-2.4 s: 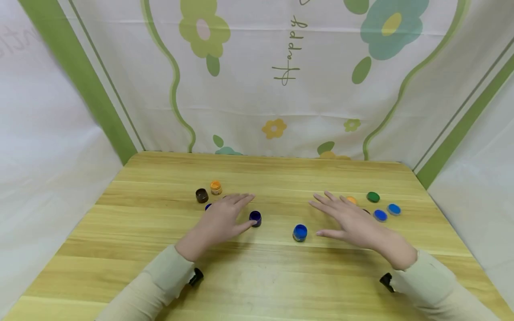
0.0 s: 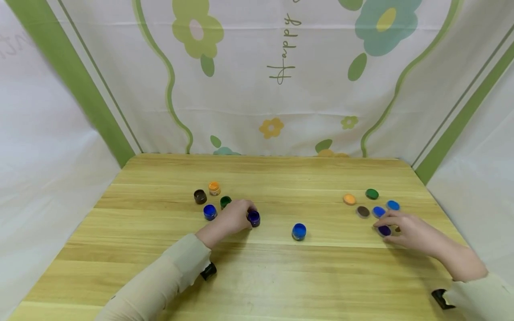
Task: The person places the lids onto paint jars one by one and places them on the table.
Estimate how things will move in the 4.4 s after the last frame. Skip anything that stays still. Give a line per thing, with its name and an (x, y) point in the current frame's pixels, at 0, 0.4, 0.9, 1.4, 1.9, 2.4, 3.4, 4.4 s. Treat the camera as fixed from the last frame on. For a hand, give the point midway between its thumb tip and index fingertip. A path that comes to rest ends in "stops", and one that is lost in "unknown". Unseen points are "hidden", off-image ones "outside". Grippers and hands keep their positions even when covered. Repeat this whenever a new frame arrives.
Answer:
purple paint jar: (254, 218) (255, 218) (256, 216) (257, 214) (260, 212) (262, 212) (270, 212) (276, 213)
purple lid: (384, 230) (384, 230) (383, 226) (371, 221) (348, 214) (333, 208) (289, 206) (279, 208)
left hand: (254, 222) (256, 223) (257, 220) (258, 219) (261, 218) (263, 215) (271, 216) (278, 215)
right hand: (381, 237) (381, 237) (380, 233) (368, 226) (345, 218) (330, 213) (285, 211) (275, 215)

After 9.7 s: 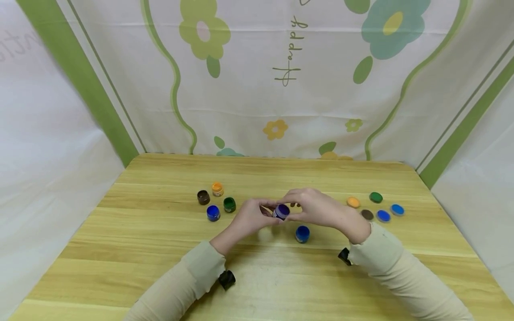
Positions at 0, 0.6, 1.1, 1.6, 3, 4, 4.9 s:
purple paint jar: (280, 213) (280, 213) (281, 213) (281, 213) (283, 203) stops
purple lid: (283, 210) (283, 209) (284, 210) (284, 209) (284, 198) (285, 194) (282, 197)
left hand: (282, 216) (282, 215) (282, 215) (282, 216) (285, 205) (287, 201) (282, 201)
right hand: (280, 214) (281, 214) (279, 214) (280, 214) (291, 205) (349, 204) (380, 214)

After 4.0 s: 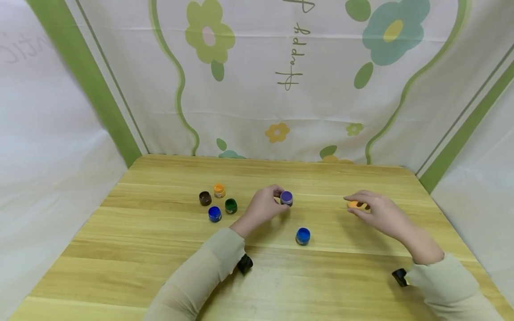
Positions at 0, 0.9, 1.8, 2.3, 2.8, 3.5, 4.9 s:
light blue paint jar: (303, 236) (303, 236) (303, 236) (303, 236) (303, 236) (303, 236) (298, 225)
royal blue lid: (384, 218) (384, 218) (384, 218) (385, 218) (384, 218) (374, 216) (354, 216)
left hand: (288, 202) (283, 203) (283, 203) (283, 198) (289, 209) (300, 233) (302, 229)
right hand: (349, 206) (380, 217) (382, 220) (382, 221) (380, 220) (372, 219) (350, 220)

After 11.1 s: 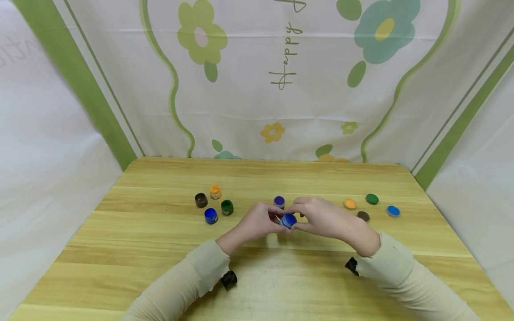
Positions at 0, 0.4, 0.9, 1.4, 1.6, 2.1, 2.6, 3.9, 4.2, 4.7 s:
light blue paint jar: (286, 222) (287, 222) (286, 221) (287, 221) (287, 221) (285, 221) (285, 221) (276, 214) (271, 214) (269, 224)
royal blue lid: (289, 219) (290, 219) (289, 219) (290, 219) (290, 219) (289, 218) (288, 218) (276, 210) (271, 211) (269, 220)
left hand: (290, 226) (290, 225) (290, 226) (290, 225) (290, 225) (290, 224) (288, 223) (279, 217) (274, 218) (272, 228)
right hand: (289, 224) (288, 223) (286, 222) (286, 224) (286, 225) (285, 223) (284, 222) (288, 213) (300, 208) (334, 204)

